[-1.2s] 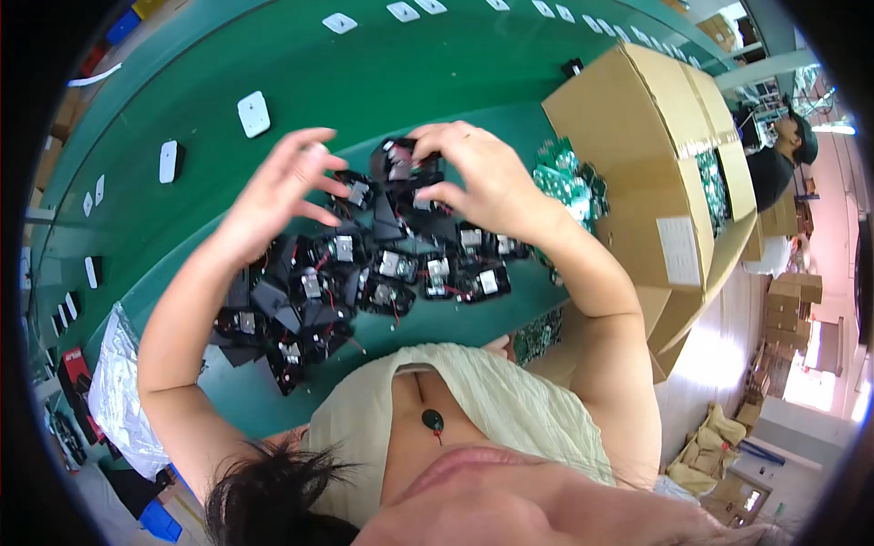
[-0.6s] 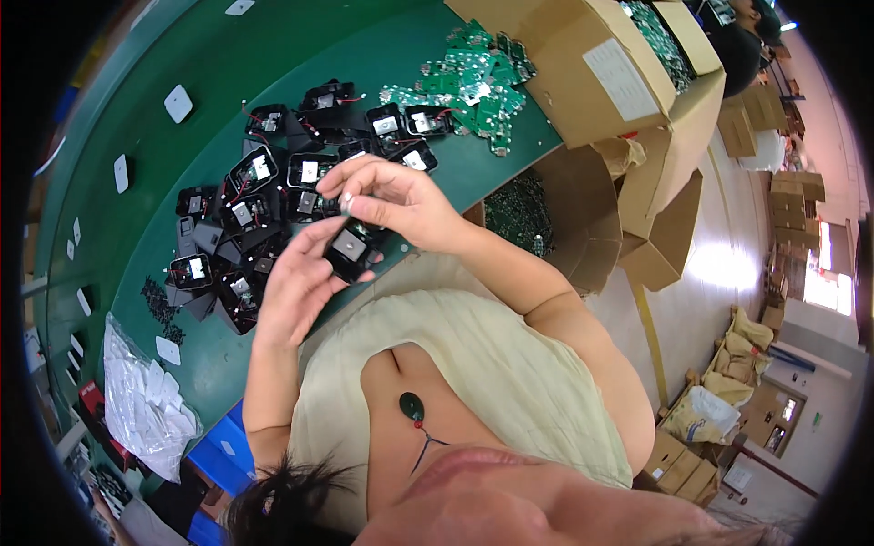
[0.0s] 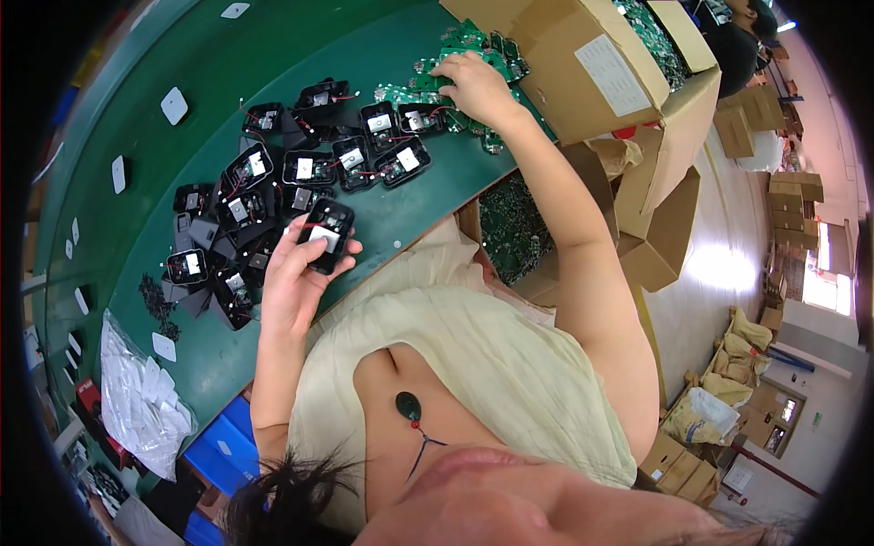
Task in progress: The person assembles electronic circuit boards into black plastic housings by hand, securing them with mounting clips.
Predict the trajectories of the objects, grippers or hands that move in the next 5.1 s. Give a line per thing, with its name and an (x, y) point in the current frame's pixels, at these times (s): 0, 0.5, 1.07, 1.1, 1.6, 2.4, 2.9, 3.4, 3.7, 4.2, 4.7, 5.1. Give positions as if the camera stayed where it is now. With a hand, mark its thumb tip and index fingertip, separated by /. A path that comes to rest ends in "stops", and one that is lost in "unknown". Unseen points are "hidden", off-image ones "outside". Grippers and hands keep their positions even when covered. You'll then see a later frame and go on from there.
black plastic housing with battery and wires: (325, 233) (317, 219) (314, 218) (315, 218) (312, 227) (322, 243) (304, 243) (306, 244) (310, 247) (299, 249) stops
green circuit board: hidden (444, 70) (339, 178) (333, 189) (326, 203) (335, 223) (326, 222) (325, 224) (325, 224) (317, 219) stops
left hand: (318, 237)/(323, 214) (312, 206)/(313, 201) (316, 197)/(307, 197) (317, 197)/(308, 197) (317, 204)/(306, 198) (345, 225)/(334, 208) (322, 224)/(307, 208) (329, 225)/(313, 206) (329, 228)/(312, 208) (318, 230)/(300, 208) stops
right hand: (445, 85)/(437, 69) (453, 81)/(446, 74) (382, 150)/(370, 145) (372, 168)/(361, 162) (353, 197)/(347, 192) (335, 212)/(330, 198) (336, 207)/(331, 189) (325, 209)/(321, 198) (328, 207)/(325, 198) (348, 214)/(340, 208) (347, 216)/(335, 214) (347, 216)/(334, 212)

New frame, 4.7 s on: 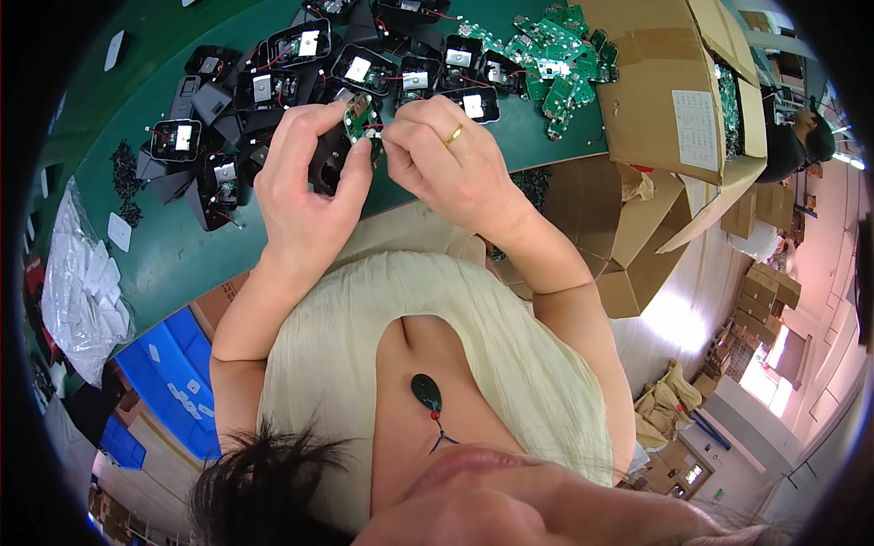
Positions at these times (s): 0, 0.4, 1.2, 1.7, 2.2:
black plastic housing with battery and wires: (329, 158) (330, 158) (329, 153) (349, 159) (333, 174)
green circuit board: (362, 127) (362, 126) (355, 125) (371, 132) (351, 174)
left hand: (355, 143)/(346, 107) (357, 142)/(349, 103) (352, 135)/(343, 110) (332, 137)/(358, 114) (342, 141)/(354, 111)
right hand: (398, 139)/(395, 131) (397, 139)/(394, 129) (385, 142)/(376, 128) (381, 186)/(350, 93) (376, 220)/(359, 167)

